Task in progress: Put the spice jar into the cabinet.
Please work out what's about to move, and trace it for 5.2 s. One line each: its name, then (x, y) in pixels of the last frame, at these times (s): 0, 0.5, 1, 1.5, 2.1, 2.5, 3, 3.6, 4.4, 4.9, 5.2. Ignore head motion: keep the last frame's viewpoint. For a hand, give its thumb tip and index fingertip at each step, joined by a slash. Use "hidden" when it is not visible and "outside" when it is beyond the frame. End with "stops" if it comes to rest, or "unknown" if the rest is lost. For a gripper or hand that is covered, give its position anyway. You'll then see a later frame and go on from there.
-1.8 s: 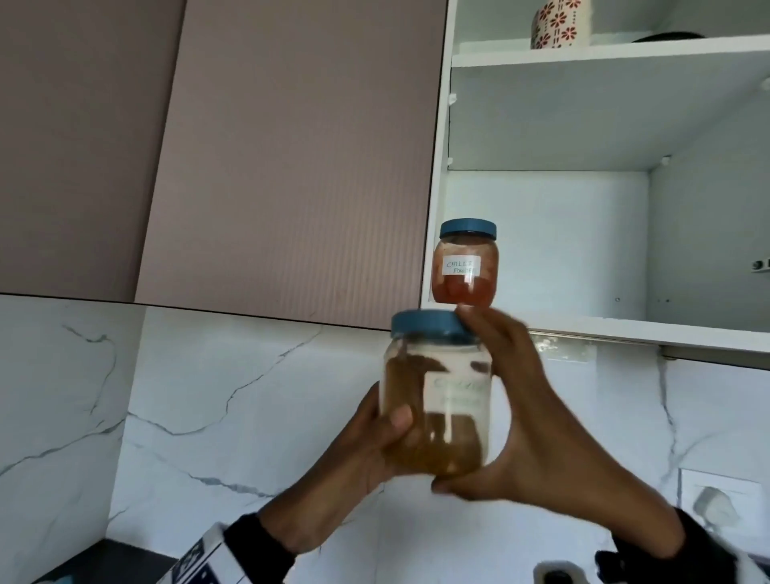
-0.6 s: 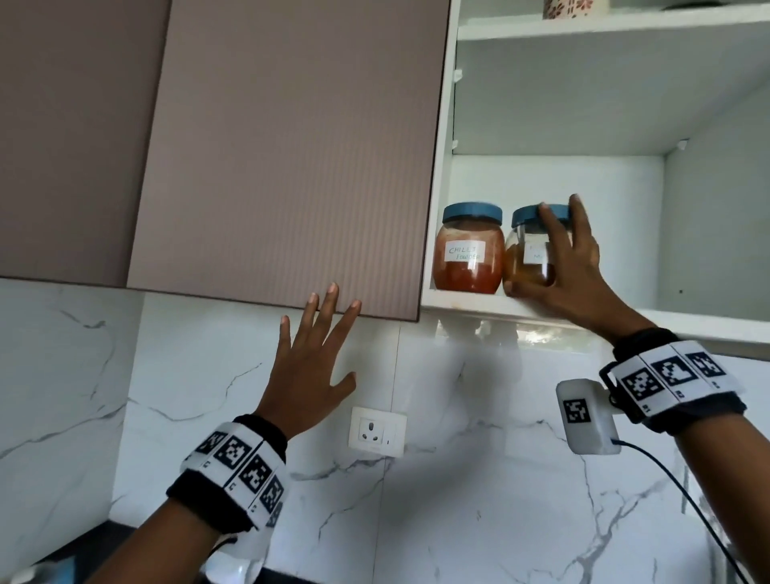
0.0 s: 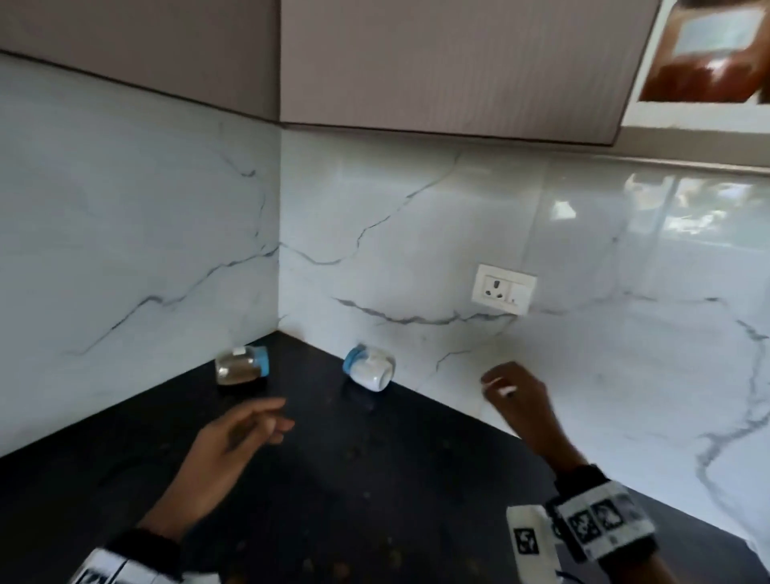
blue-lidded jar of white salt: (369, 367) (369, 367) (367, 366) (370, 392) (358, 410) (226, 418) hidden hidden hidden (599, 287) outside
left hand: (269, 427)/(285, 411) (255, 425)/(252, 406) (258, 438)/(246, 444) (195, 490)/(222, 476) (207, 500)/(221, 505) (189, 509)/(173, 480) unknown
right hand: (480, 388)/(478, 383) (379, 392)/(384, 374) (362, 384)/(384, 364) (367, 394)/(379, 407) (342, 420)/(377, 409) (221, 444)/(242, 393) outside outside unknown

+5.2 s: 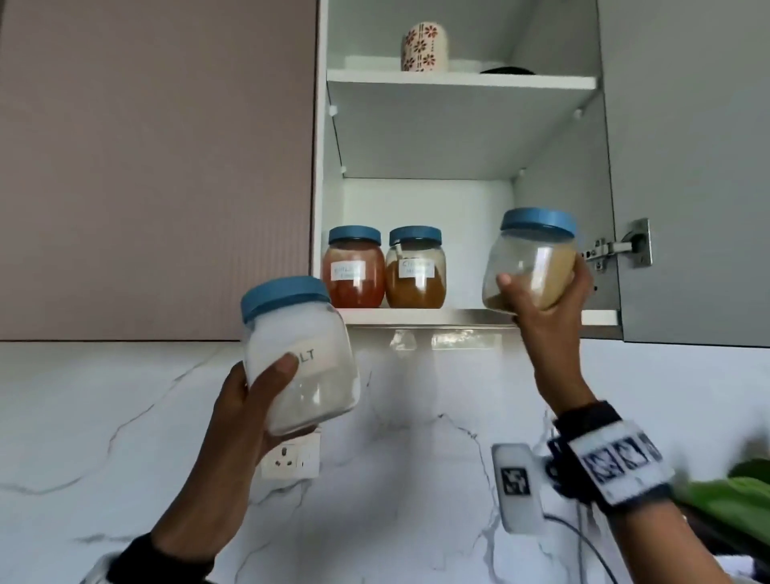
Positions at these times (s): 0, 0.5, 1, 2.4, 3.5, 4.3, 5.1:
blue-lidded jar of white salt: (300, 355) (350, 343) (344, 354) (506, 344) (534, 271) hidden hidden
blue-lidded jar of tan coriander powder: (531, 263) (480, 270) (479, 270) stops
left hand: (292, 391)/(298, 338) (341, 385)/(333, 330) (338, 398)/(329, 343) (506, 407)/(456, 312) (326, 387)/(298, 323) outside unknown
right hand: (502, 272)/(564, 249) (457, 283)/(496, 248) (481, 278)/(521, 252) (462, 367)/(508, 304) (521, 271)/(574, 253) outside outside

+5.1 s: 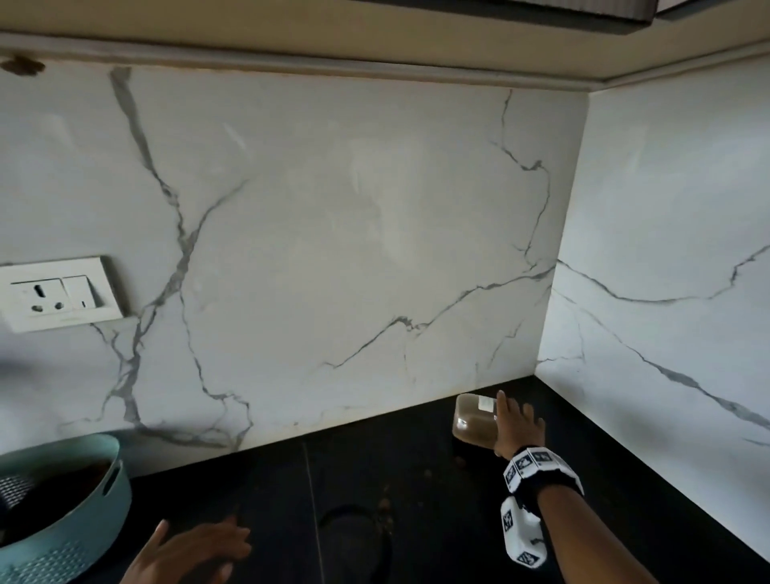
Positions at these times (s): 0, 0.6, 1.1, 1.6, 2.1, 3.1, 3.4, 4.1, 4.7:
blue-lidded jar of dark brown spice: (482, 421) outside hidden hidden hidden hidden hidden hidden hidden
left hand: (222, 542)/(249, 541) outside/(373, 544) unknown
right hand: (496, 443)/(503, 390) (578, 526)/(591, 425) unknown

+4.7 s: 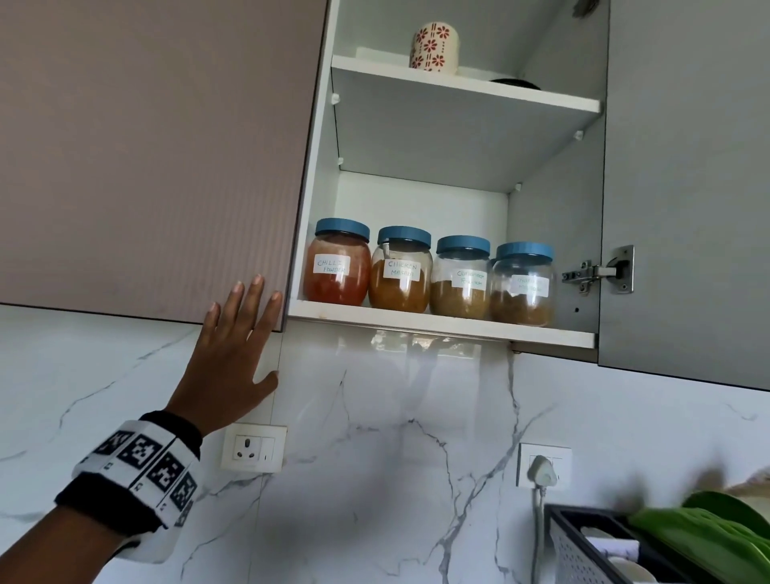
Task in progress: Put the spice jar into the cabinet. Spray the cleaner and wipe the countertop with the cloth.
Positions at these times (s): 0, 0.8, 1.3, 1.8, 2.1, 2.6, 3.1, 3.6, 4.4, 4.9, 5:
taupe cabinet door with peeling label: (689, 187) (536, 184) (450, 183) (434, 207) (430, 213) (431, 225) (356, 297) stops

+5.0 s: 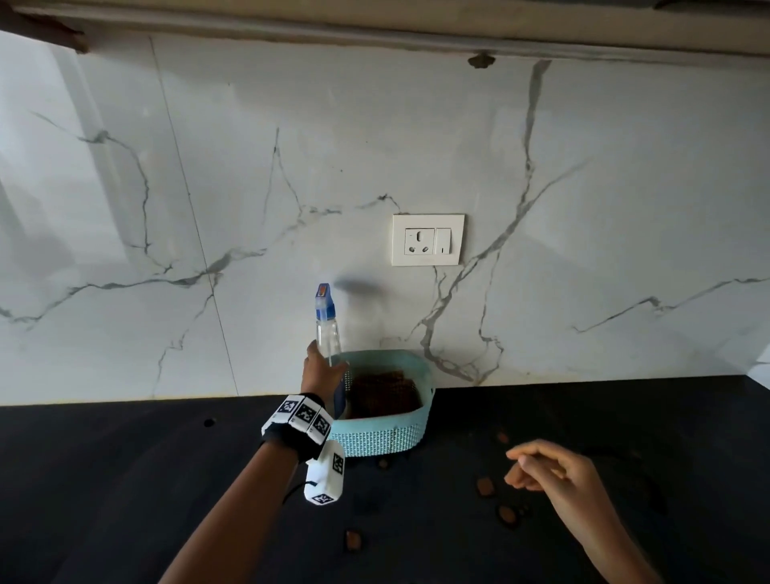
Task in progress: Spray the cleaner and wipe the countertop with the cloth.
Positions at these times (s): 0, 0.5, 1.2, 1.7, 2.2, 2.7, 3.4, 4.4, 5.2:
clear spray bottle with blue trigger: (327, 342) (373, 307) outside hidden hidden hidden hidden hidden hidden
left hand: (345, 366)/(318, 346) (373, 307)/(369, 294) outside unknown
right hand: (520, 460)/(506, 462) (544, 458)/(530, 462) outside unknown

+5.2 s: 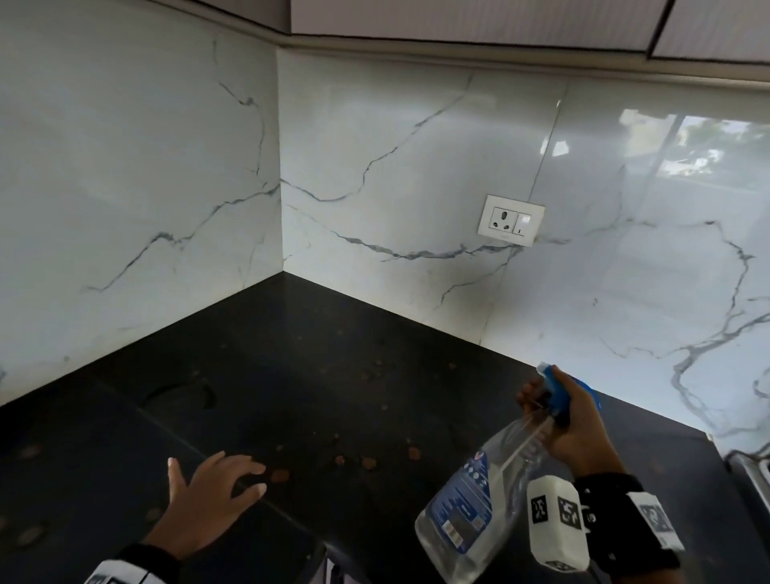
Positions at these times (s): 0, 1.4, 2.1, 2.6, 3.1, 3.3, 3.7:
clear spray bottle with blue trigger: (499, 472) (388, 354) (353, 347) (355, 365) (352, 391) (345, 395) (316, 429)
left hand: (266, 475)/(268, 462) (253, 421)/(244, 393) (251, 428)/(245, 399) (251, 426)/(243, 398) (209, 441)/(204, 429) (188, 451)/(187, 443) (147, 476)/(144, 472)
right hand: (548, 364)/(537, 371) (410, 272)/(404, 281) (369, 266)/(364, 277) (373, 281)/(364, 291) (372, 299)/(363, 311) (362, 298)/(352, 311) (340, 322)/(328, 334)

